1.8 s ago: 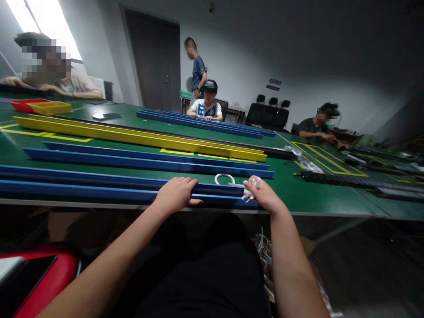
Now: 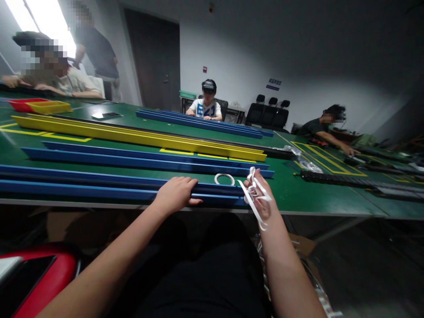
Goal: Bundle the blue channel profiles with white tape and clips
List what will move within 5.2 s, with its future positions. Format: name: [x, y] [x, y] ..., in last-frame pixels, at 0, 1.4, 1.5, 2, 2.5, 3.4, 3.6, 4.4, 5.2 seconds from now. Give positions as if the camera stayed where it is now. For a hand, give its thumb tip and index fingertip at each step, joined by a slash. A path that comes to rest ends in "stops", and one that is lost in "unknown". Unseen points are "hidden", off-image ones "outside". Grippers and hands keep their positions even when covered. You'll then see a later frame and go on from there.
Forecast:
white tape backing strip: [254, 194] [237, 196] [241, 195] [229, 192] [223, 192] [209, 181] [207, 183] [225, 182] [227, 187]
left hand: [200, 201]/[198, 184] [200, 201]/[198, 184] [200, 201]/[198, 184] [208, 197]/[210, 175] [227, 197]/[231, 188] [211, 174]/[213, 175] [210, 174]/[211, 176] [226, 189]/[231, 194] [221, 191]/[222, 189]
right hand: [258, 171]/[250, 179] [234, 193]/[233, 195] [239, 187]/[237, 187] [229, 182]/[231, 180] [229, 181]/[224, 176] [215, 199]/[213, 203] [213, 209]/[211, 213] [225, 183]/[225, 188] [231, 184]/[229, 186]

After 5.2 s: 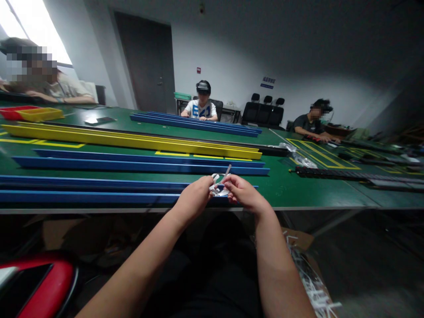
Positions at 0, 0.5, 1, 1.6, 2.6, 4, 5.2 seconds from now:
long blue channel profile: [129, 192] [129, 192] [129, 192] [129, 192] [129, 192] [122, 191] [111, 193]
white tape roll: [220, 179] [220, 179] [220, 179] [220, 179] [220, 179] [220, 179] [226, 158]
white tape backing strip: [220, 185] [220, 189] [324, 224] [318, 213] [265, 191] hidden hidden
left hand: [214, 190]/[215, 188] [220, 196]/[223, 182] [214, 195]/[213, 168] [212, 195]/[217, 180] [211, 196]/[213, 195] [201, 199]/[197, 183] [202, 201]/[197, 183]
right hand: [223, 183]/[222, 185] [225, 186]/[226, 186] [308, 186]/[305, 171] [310, 191]/[329, 180] [316, 189]/[307, 182] [224, 185]/[223, 185] [238, 168]/[233, 162]

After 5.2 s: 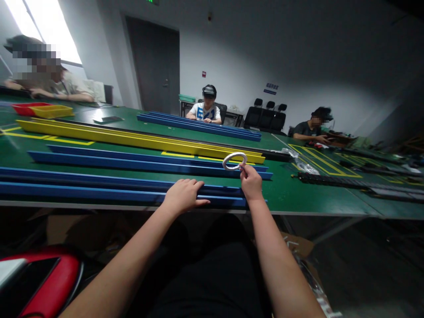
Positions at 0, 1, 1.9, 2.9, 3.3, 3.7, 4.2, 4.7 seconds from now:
long blue channel profile: [129, 190] [135, 190] [139, 189] [146, 188] [172, 193] [174, 192] [169, 191] [203, 196]
white tape roll: [234, 161] [215, 173] [212, 173] [207, 180] [245, 179] [241, 181] [216, 179] [264, 184]
left hand: [209, 202]/[204, 184] [207, 203]/[204, 185] [211, 202]/[204, 187] [201, 198]/[194, 185] [244, 202]/[230, 190] [245, 202]/[234, 191] [213, 199]/[201, 189] [257, 209]/[250, 195]
right hand: [244, 171]/[239, 165] [212, 185]/[215, 185] [214, 185]/[216, 186] [214, 184]/[215, 185] [252, 186]/[250, 186] [247, 185]/[247, 186] [223, 185]/[223, 186] [269, 189]/[267, 191]

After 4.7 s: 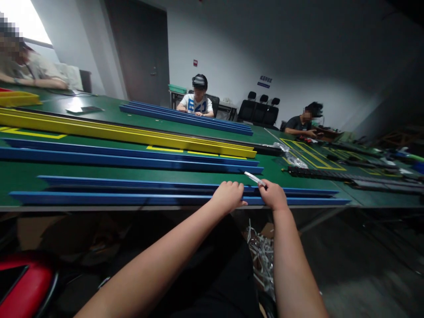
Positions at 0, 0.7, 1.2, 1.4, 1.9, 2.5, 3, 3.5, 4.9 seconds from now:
long blue channel profile: [189, 194] [202, 196] [233, 194] [232, 194] [234, 194] [266, 195] [272, 196] [285, 195] [285, 195]
white tape roll: [254, 179] [219, 178] [250, 177] [245, 180] [224, 174] [254, 179] [218, 178] [240, 179] [220, 185]
left hand: [247, 205]/[240, 191] [200, 202]/[194, 186] [237, 201]/[227, 188] [220, 199]/[216, 180] [204, 198]/[192, 184] [238, 200]/[227, 187] [201, 197]/[189, 183] [230, 199]/[216, 188] [226, 186]/[217, 186]
right hand: [259, 184]/[257, 186] [223, 185]/[225, 184] [256, 184]/[254, 183] [251, 183]/[250, 183] [231, 182]/[231, 182] [260, 183]/[258, 182] [224, 184]/[224, 181] [248, 182]/[247, 181] [224, 188]/[221, 184]

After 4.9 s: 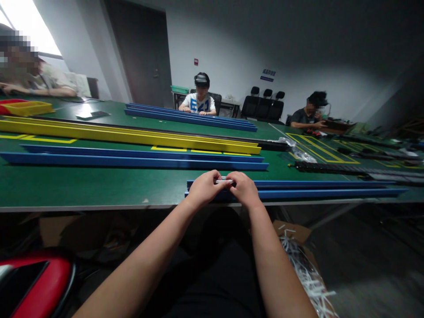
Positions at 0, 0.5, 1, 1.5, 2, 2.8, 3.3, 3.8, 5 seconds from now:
white tape roll: [224, 182] [223, 180] [221, 180] [220, 180] [224, 178] [228, 180] [227, 179] [226, 183] [246, 180]
left hand: [230, 183]/[221, 183] [218, 176]/[217, 175] [213, 182]/[212, 179] [212, 182]/[212, 181] [196, 175]/[194, 178] [189, 184]/[188, 186] [188, 185]/[187, 188] [187, 187]/[186, 189] [186, 187]/[185, 191]
right hand: [228, 184]/[225, 181] [228, 182]/[225, 178] [227, 183]/[224, 181] [227, 182]/[225, 181] [229, 182]/[225, 178] [229, 190]/[220, 183] [219, 179]/[223, 179] [220, 186]/[228, 182] [226, 182]/[224, 183]

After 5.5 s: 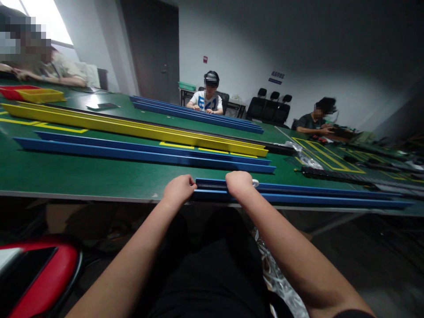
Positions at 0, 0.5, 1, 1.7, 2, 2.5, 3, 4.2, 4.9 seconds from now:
left hand: [195, 186]/[192, 188] [198, 185]/[199, 182] [211, 186]/[212, 183] [227, 188]/[222, 184] stops

